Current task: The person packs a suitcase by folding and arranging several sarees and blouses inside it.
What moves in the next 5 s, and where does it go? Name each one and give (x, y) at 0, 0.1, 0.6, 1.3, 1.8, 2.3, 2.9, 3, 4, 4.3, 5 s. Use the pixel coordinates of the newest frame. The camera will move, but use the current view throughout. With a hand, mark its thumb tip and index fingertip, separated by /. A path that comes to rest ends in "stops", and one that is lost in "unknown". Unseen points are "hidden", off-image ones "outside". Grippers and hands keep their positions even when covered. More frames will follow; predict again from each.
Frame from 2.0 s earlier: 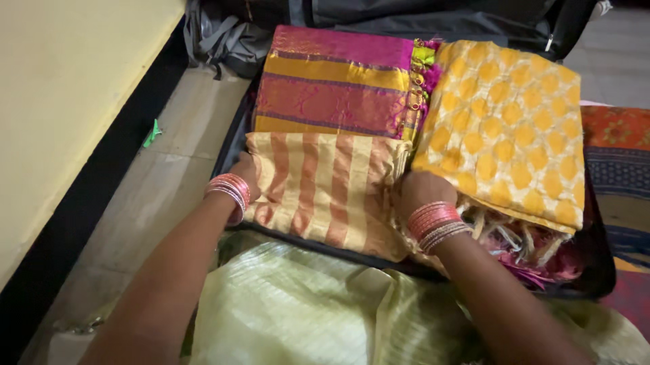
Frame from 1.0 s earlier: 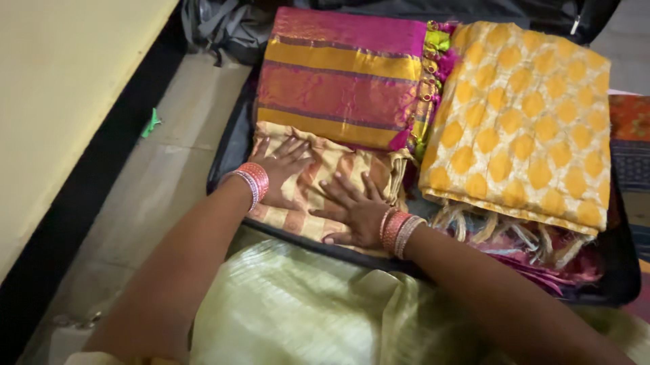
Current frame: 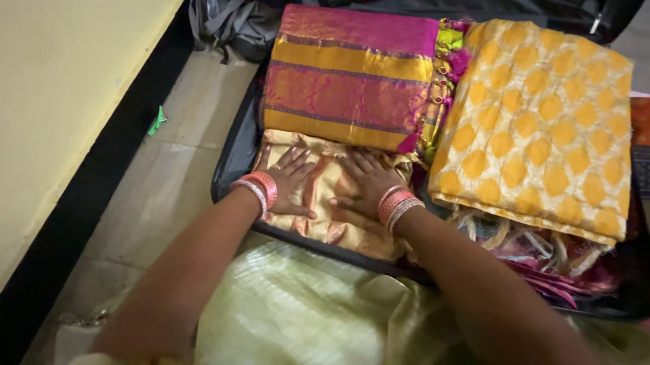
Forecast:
cream striped saree with red border: (327, 195) (325, 196) (324, 192) (313, 191) (339, 179) (499, 113) (488, 138) (493, 144) (506, 99) (518, 101) (520, 105)
left hand: (309, 219)/(312, 161) (302, 214)/(308, 171) (276, 229)/(289, 209) (265, 171)/(277, 157) (288, 128)/(306, 116) unknown
right hand: (329, 204)/(337, 152) (333, 227)/(331, 178) (352, 245)/(331, 219) (378, 222)/(381, 187) (423, 189)/(410, 171) (553, 140)/(553, 132) (581, 184)/(543, 168) (647, 201)/(574, 163) (539, 122)/(563, 106) (565, 114)/(618, 75) (502, 203)/(516, 103)

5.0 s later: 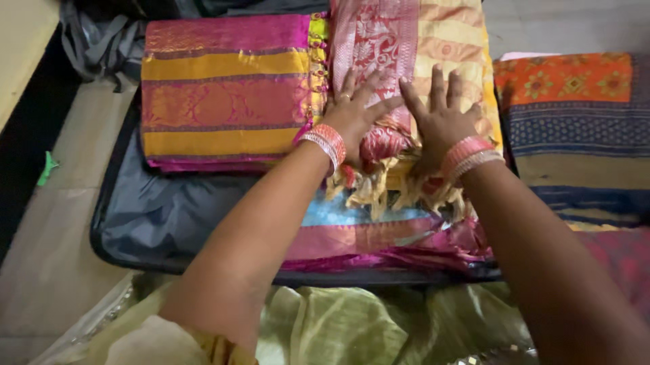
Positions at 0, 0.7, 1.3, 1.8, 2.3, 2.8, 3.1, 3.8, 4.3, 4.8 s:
left hand: (365, 174)/(406, 98) (412, 104)/(398, 46) (402, 127)/(388, 54) (408, 136)/(386, 62) (395, 172)/(380, 83) (397, 172)/(383, 87) (397, 172)/(378, 88) (393, 173)/(376, 91) (377, 199)/(362, 119) (392, 237)/(375, 178)
right hand: (412, 180)/(404, 80) (401, 72)/(406, 36) (393, 66)/(412, 35) (391, 70)/(415, 34) (404, 91)/(435, 51) (405, 87)/(431, 54) (396, 92)/(430, 57) (392, 94)/(428, 60) (390, 104)/(422, 67) (392, 186)/(406, 120)

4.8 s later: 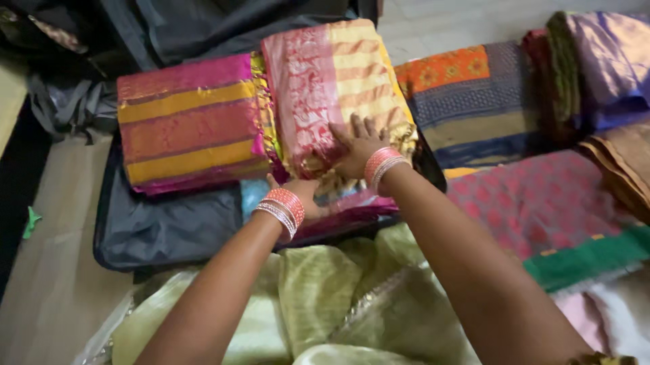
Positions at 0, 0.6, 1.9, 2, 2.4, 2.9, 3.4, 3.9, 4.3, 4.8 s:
grey saree with red dots and green border: (538, 218) (538, 218) (558, 199) (560, 196) (600, 163) (483, 122) (330, 150) (332, 145) (335, 145) (340, 136)
left hand: (340, 213)/(320, 172) (476, 205)/(466, 184) (553, 201)/(538, 191) (562, 202)/(541, 187) (618, 165)/(587, 144) (434, 96)/(441, 65) (297, 183)/(279, 168) (318, 191)/(270, 170) (306, 189)/(281, 165) (319, 181)/(301, 160)
right hand: (332, 174)/(334, 122) (518, 186)/(528, 174) (558, 220)/(579, 209) (571, 224)/(592, 219) (641, 217)/(578, 188) (520, 127)/(466, 103) (369, 162)/(368, 157) (379, 151)/(401, 124) (368, 172)/(400, 163) (329, 202)/(322, 157)

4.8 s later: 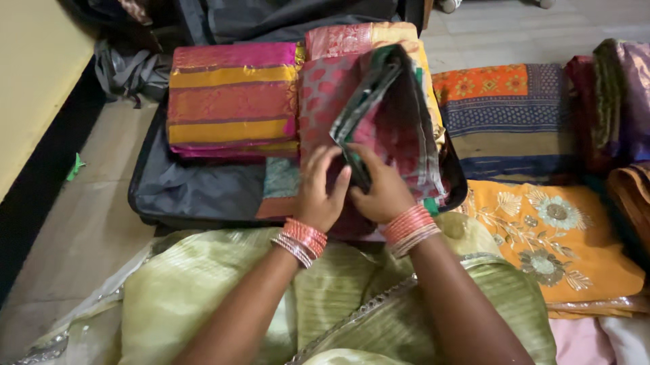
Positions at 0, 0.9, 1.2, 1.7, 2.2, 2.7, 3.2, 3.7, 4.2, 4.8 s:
grey saree with red dots and green border: (371, 132) (366, 146) (306, 147) (287, 150) (292, 147) (299, 150) (301, 149) (301, 143) (300, 147) (265, 114)
green blouse: hidden hidden hidden hidden hidden hidden hidden hidden (330, 140) (344, 113)
left hand: (346, 170)/(331, 148) (318, 143)/(311, 130) (224, 132)/(218, 110) (191, 162)/(162, 132) (337, 190)/(326, 168) (345, 198)/(325, 174) (343, 205)/(323, 187) (285, 165)/(303, 163) (229, 165)/(229, 159) (282, 160)/(256, 123)
right hand: (352, 191)/(352, 147) (320, 191)/(314, 172) (379, 160)/(392, 145) (384, 165)/(418, 154) (386, 173)/(412, 165) (381, 171)/(408, 150) (388, 182)/(406, 176) (349, 150)/(348, 137) (327, 162)/(334, 146) (355, 134)/(358, 126)

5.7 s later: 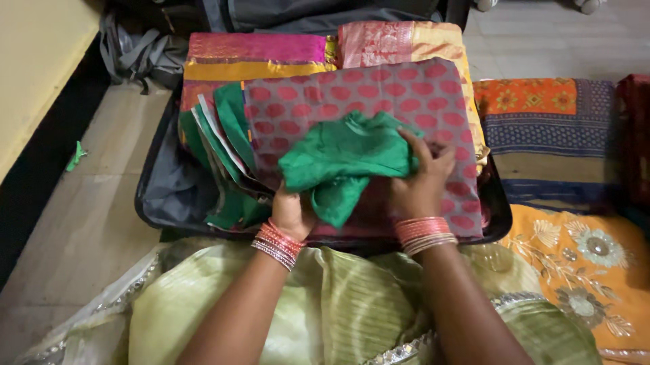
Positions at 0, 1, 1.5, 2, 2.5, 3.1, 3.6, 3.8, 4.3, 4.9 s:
green blouse: (345, 160) (358, 175) (362, 174) (355, 158) (369, 197) (386, 193) (402, 164) (427, 190) (378, 210) (391, 223)
left hand: (300, 167)/(315, 154) (323, 187)/(308, 163) (339, 158)/(337, 140) (293, 90)/(297, 84) (355, 156)/(359, 160) (360, 126)/(351, 115) (224, 11)/(232, 3) outside (359, 83)/outside (399, 73)/(387, 55)
right hand: (397, 173)/(406, 129) (382, 175)/(398, 161) (382, 158)/(382, 157) (417, 133)/(433, 131) (369, 164)/(367, 158) (430, 133)/(438, 123) outside/(642, 46) outside (385, 98)/(400, 80) (414, 55)/(444, 54)

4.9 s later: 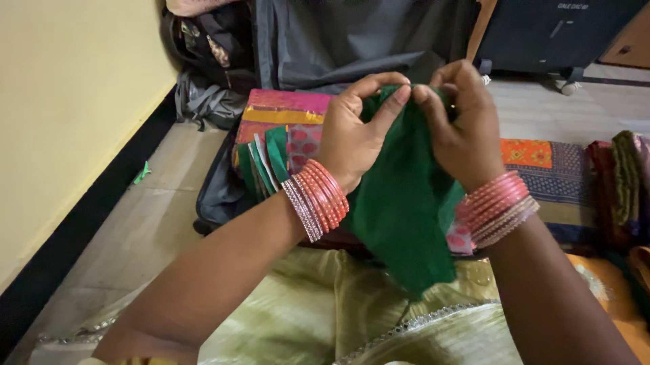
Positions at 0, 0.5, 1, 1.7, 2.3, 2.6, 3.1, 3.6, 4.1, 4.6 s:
green blouse: (404, 193) (366, 153) (407, 124) (402, 78) (391, 168) (382, 162) (387, 159) (379, 171) (374, 202) (376, 192)
left hand: (411, 94)/(405, 88) (320, 13)/(314, 10) (332, 64)/(331, 50) unknown
right hand: (419, 91)/(436, 91) (475, 148)/(481, 139) (537, 65)/(547, 69) (576, 53)/(581, 43) (457, 161)/(459, 153) (389, 176)/(381, 147) (413, 210)/(393, 179) (415, 204)/(395, 181) (398, 196)/(414, 190) (388, 197)/(385, 179)

